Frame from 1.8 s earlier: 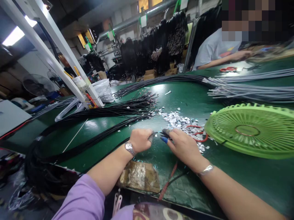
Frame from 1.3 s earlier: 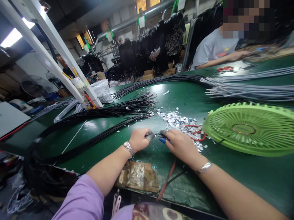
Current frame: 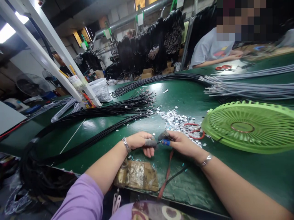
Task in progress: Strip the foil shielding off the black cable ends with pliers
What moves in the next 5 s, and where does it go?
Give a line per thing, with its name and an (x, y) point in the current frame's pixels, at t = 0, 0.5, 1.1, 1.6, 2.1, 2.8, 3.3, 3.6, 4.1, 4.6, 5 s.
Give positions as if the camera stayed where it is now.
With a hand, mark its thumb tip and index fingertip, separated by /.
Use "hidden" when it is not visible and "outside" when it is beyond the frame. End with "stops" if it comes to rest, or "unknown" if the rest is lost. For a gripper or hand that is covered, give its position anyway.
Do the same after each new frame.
pliers with red strap: (169, 139) (171, 134) (170, 137) (169, 136) (169, 131) (164, 136) (163, 137) (163, 136) (161, 137) (167, 135) (166, 137)
black cable: (157, 142) (157, 137) (156, 138) (155, 137) (153, 130) (154, 132) (155, 133) (154, 132) (151, 131) (156, 135) (157, 136)
left hand: (162, 144)/(155, 149) (163, 139)/(154, 140) (164, 143)/(153, 144) (163, 143)/(153, 144) (158, 132)/(152, 135) (160, 132)/(151, 135) (159, 132)/(151, 137) (154, 133)/(151, 136) (153, 133)/(150, 136) (161, 137)/(152, 141) (160, 137)/(154, 139)
right hand: (160, 141)/(161, 142) (163, 133)/(160, 135) (164, 137)/(163, 139) (162, 136)/(161, 139) (164, 132)/(160, 128) (159, 136)/(158, 139) (158, 137)/(157, 138) (158, 137)/(158, 140) (157, 137)/(158, 141) (159, 133)/(157, 138) (156, 138)/(154, 130)

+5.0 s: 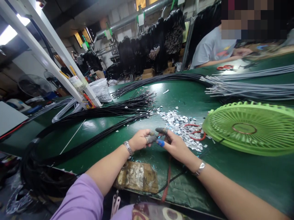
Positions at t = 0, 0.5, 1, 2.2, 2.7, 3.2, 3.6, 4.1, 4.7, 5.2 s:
pliers with red strap: (166, 138) (166, 138) (167, 137) hidden hidden hidden (178, 131) (166, 141) (183, 132) (170, 136)
black cable: (157, 137) (156, 137) (156, 137) hidden hidden (161, 143) (158, 136) (157, 142) (156, 136) (156, 135)

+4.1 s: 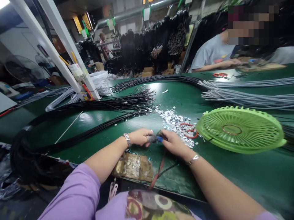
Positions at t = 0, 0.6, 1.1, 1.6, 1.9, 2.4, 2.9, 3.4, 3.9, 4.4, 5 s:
pliers with red strap: (164, 136) (179, 129) (167, 131) (168, 132) (168, 132) (167, 132) (166, 132) (167, 135) (165, 135) (165, 135) (163, 133)
black cable: (155, 137) (153, 131) (154, 131) (153, 131) (153, 131) (154, 134) (153, 133) (155, 134) (155, 136) (155, 134) (153, 130)
left hand: (156, 139)/(151, 142) (154, 133)/(152, 136) (153, 134)/(151, 136) (153, 134)/(151, 136) (153, 134)/(151, 136) (154, 137)/(151, 138) (152, 136)/(150, 137) (153, 138)/(151, 139) (153, 139)/(150, 141) (160, 136)/(153, 141) (156, 129)/(150, 131)
right hand: (155, 137)/(162, 140) (164, 123)/(170, 128) (158, 129)/(161, 133) (157, 132)/(160, 133) (158, 132)/(160, 135) (157, 134)/(160, 136) (155, 135)/(159, 135) (157, 133)/(160, 137) (155, 134)/(159, 140) (159, 135)/(158, 138) (162, 134)/(156, 128)

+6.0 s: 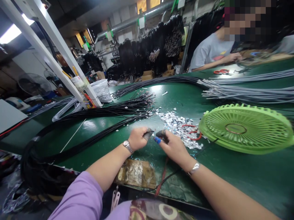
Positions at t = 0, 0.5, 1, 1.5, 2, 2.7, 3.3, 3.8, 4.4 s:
pliers with red strap: (164, 138) (167, 136) (167, 135) (165, 136) (168, 135) (165, 139) (168, 136) (170, 142) (168, 139)
black cable: (152, 131) (154, 134) (154, 133) (154, 133) (154, 132) (153, 133) (155, 137) (155, 139) (157, 137)
left hand: (149, 134)/(151, 135) (152, 136)/(152, 138) (153, 136)/(153, 138) (151, 135)/(152, 136) (152, 135)/(152, 136) (149, 136)/(151, 136) (157, 136)/(154, 141) (158, 142)/(154, 145) (156, 138)/(154, 140)
right hand: (156, 138)/(157, 138) (159, 135)/(161, 137) (160, 134)/(161, 136) (156, 135)/(160, 140) (159, 134)/(160, 137) (157, 138)/(161, 144) (157, 137)/(161, 141) (162, 142)/(164, 143) (161, 139)/(164, 142)

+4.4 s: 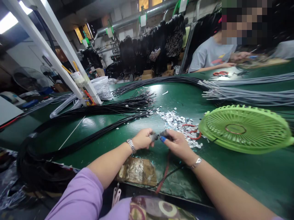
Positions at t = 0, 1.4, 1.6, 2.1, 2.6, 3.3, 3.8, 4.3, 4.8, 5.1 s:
pliers with red strap: (169, 137) (169, 136) (166, 135) (175, 129) (170, 133) (176, 131) (172, 133) (170, 135) (174, 134) (173, 135)
right hand: (162, 137)/(164, 140) (159, 140)/(165, 140) (165, 137)/(165, 136) (172, 131)/(173, 131) (160, 134)/(164, 136) (166, 128)/(169, 131) (160, 134)/(164, 136) (161, 135)/(162, 137) (161, 135)/(161, 129) (163, 135)/(161, 129)

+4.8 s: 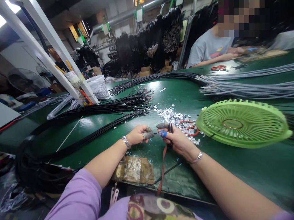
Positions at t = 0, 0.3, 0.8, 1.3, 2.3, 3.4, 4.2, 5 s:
black cable: (155, 134) (155, 131) (154, 127) (154, 131) stops
left hand: (156, 135)/(151, 136) (156, 132)/(152, 136) (155, 127)/(152, 134) (158, 131)/(151, 134) stops
right hand: (157, 133)/(158, 127) (160, 133)/(158, 127) (161, 129)/(160, 128) (155, 132)/(159, 133) (155, 134)/(158, 133) (155, 134)/(158, 131) (157, 132)/(159, 131) (158, 131)/(160, 125)

